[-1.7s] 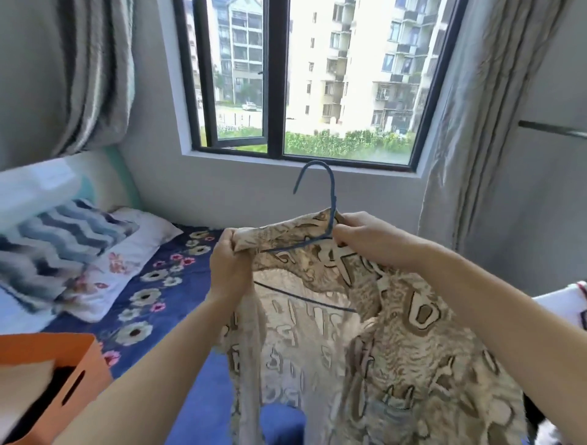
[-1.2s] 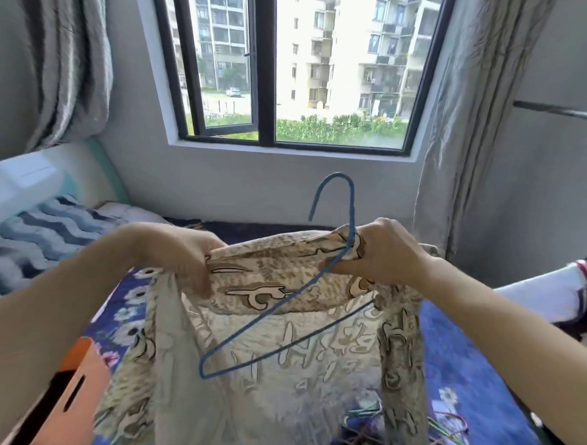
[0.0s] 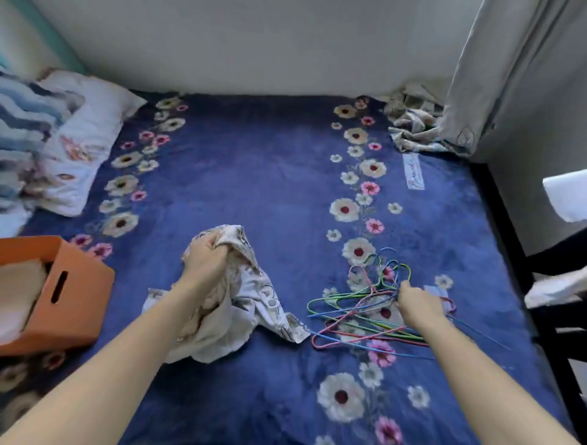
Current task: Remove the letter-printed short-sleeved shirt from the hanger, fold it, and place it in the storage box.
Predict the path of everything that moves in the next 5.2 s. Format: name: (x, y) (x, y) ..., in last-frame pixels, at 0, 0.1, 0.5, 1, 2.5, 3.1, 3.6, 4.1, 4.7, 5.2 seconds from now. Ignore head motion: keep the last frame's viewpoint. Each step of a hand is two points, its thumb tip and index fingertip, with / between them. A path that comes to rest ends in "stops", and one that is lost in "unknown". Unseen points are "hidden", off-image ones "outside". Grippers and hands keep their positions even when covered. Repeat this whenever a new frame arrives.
beige letter-printed shirt: (234, 298) (242, 296) (246, 296) (213, 327) (143, 200) (144, 86) (191, 240) (211, 286) (222, 288) (226, 281)
blue wire hanger: (417, 326) (425, 328) (391, 334) (397, 340) stops
left hand: (231, 239)/(243, 239) (235, 246)/(249, 242) (238, 266)/(252, 259) (219, 346)/(222, 336) (42, 67)/(38, 62) outside (102, 300)/(90, 294) (145, 367)/(154, 354) (291, 358)/(284, 347) (292, 340)/(292, 341)
right hand: (411, 299)/(406, 287) (412, 299)/(407, 290) (392, 297)/(395, 283) (220, 267)/(224, 269) (299, 94)/(307, 102) (284, 61)/(287, 65) (269, 307)/(274, 306) (259, 375)/(258, 365) (324, 284)/(329, 286) (327, 241)/(334, 240)

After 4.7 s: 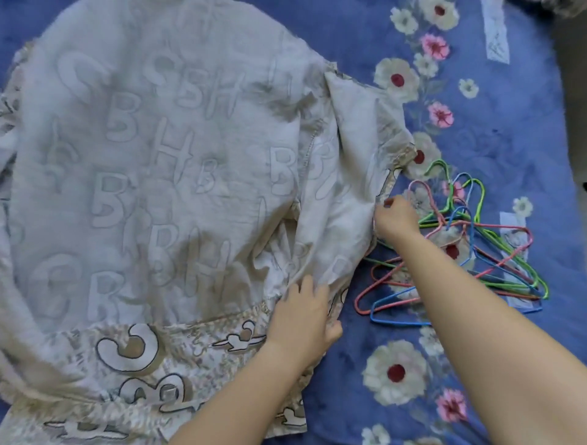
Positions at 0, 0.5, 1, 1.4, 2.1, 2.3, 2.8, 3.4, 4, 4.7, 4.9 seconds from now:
beige letter-printed shirt: (188, 211) (195, 198) (172, 186) (174, 197) (202, 225) (205, 233) (212, 241) (199, 238) (212, 230) (185, 233) (173, 222)
left hand: (338, 336)/(320, 315) (333, 304)/(332, 304) (215, 249)/(203, 244) (244, 283)/(237, 278) (256, 397)/(247, 359) (257, 414)/(245, 407) (243, 395)/(244, 403) (77, 358)/(24, 359) (170, 364)/(186, 327) outside (84, 213)/(63, 193)
right hand: (375, 207)/(378, 211) (404, 130)/(410, 129) (286, 87)/(281, 88) (320, 209)/(338, 220) (432, 294)/(444, 294) (431, 319)/(433, 317) (318, 327)/(326, 299) (198, 357)/(216, 360) (141, 244)/(189, 224) (179, 204)/(176, 201) (168, 143)/(159, 146)

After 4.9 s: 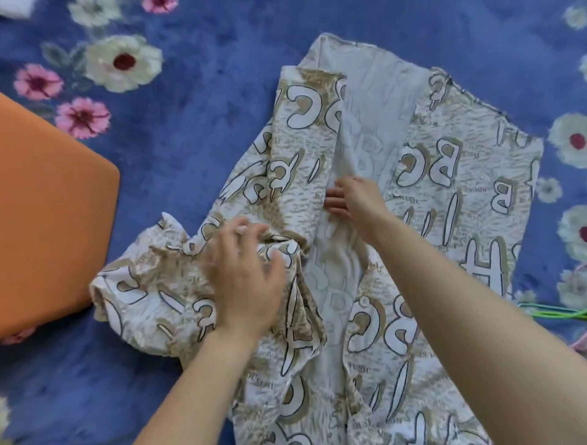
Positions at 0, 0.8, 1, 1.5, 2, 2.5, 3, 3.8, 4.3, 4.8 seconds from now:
beige letter-printed shirt: (339, 266) (324, 239) (320, 237) (357, 230) (364, 226) (343, 209) (361, 195) (354, 237) (364, 274) (365, 282)
left hand: (276, 248)/(259, 225) (255, 235)/(269, 214) (267, 230)/(273, 203) (334, 270)/(333, 216) (287, 121)/(286, 113) (255, 138)/(240, 115) (252, 137)/(243, 119) (323, 191)/(320, 176) (319, 401)/(343, 351) outside/(335, 385)
right hand: (336, 181)/(331, 185) (265, 115)/(311, 103) (291, 103)/(293, 110) (395, 108)/(412, 120) (446, 118)/(458, 115) (324, 23)/(327, 30) (368, 33)/(363, 26) (389, 175)/(406, 169) (358, 309)/(366, 304) outside/(329, 409)

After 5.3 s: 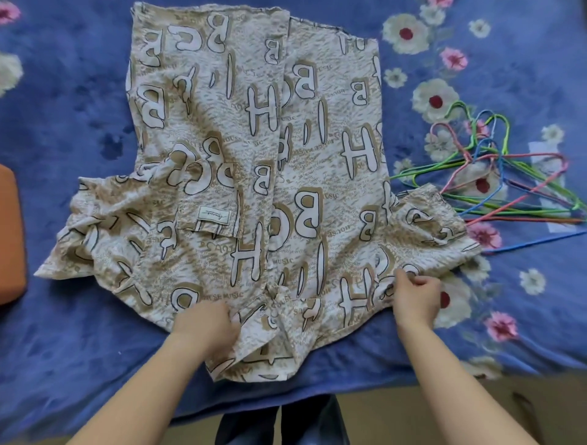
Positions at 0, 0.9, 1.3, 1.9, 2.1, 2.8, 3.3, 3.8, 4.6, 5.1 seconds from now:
beige letter-printed shirt: (261, 188) (258, 187) (252, 191) (251, 186) (240, 185) (257, 189) (258, 193) (251, 181) (258, 196) (263, 185)
left hand: (236, 314)/(224, 324) (337, 330)/(348, 304) (286, 285)/(300, 268) (40, 220)/(47, 225) outside (178, 262)/(172, 227) (143, 344)/(188, 284) (169, 283)/(213, 270) (163, 153)/(173, 156) (155, 151)/(132, 136)
right hand: (398, 271)/(409, 282) (348, 273)/(341, 262) (337, 262)/(335, 234) (252, 254)/(274, 218) (251, 254)/(273, 218) (251, 254)/(272, 217) (349, 347)/(335, 282) (351, 265)/(328, 260) (367, 143)/(373, 152) (338, 125)/(349, 108)

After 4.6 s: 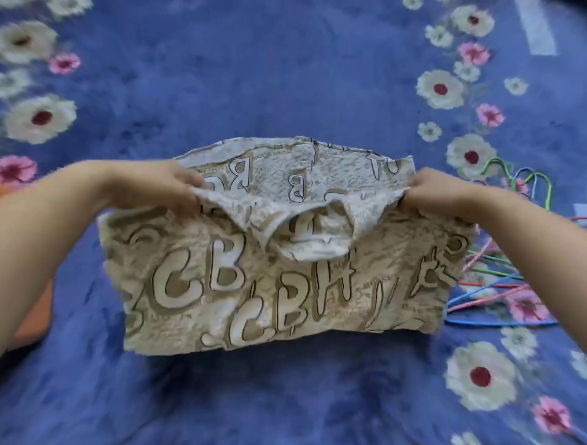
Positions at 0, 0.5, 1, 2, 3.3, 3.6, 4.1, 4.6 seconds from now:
beige letter-printed shirt: (289, 257) (290, 238) (286, 234) (276, 288) (264, 286) (257, 288) (242, 294) (181, 308)
left hand: (199, 214)/(208, 212) (187, 197)/(167, 181) (247, 262)/(244, 230) (107, 391)/(121, 381) (419, 327)/(387, 291) (442, 361)/(378, 298) (320, 362)/(330, 317) (107, 387)/(117, 349)
right hand: (404, 205)/(411, 216) (370, 179)/(381, 161) (314, 271)/(309, 238) (410, 365)/(413, 355) (390, 213)/(405, 209) (369, 226)/(399, 226) (336, 216)/(348, 202) (115, 240)/(148, 225)

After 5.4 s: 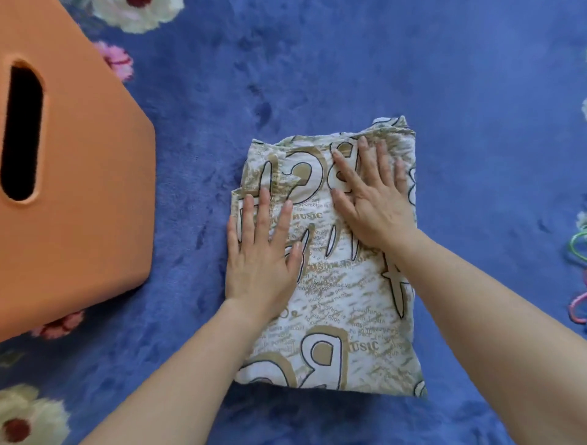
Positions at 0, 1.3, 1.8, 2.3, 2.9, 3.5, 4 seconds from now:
beige letter-printed shirt: (326, 261) (339, 276) (347, 305) (349, 298) (357, 225) (336, 208) (333, 215)
left hand: (293, 246)/(281, 206) (263, 341)/(278, 301) (216, 377)/(285, 342) (272, 363)/(306, 331) (291, 216)/(266, 225) (239, 197)/(229, 188) (315, 207)/(292, 172)
right hand: (335, 189)/(339, 151) (419, 342)/(423, 302) (483, 369)/(412, 345) (468, 350)/(389, 329) (425, 194)/(426, 207) (412, 140)/(420, 143) (361, 188)/(353, 156)

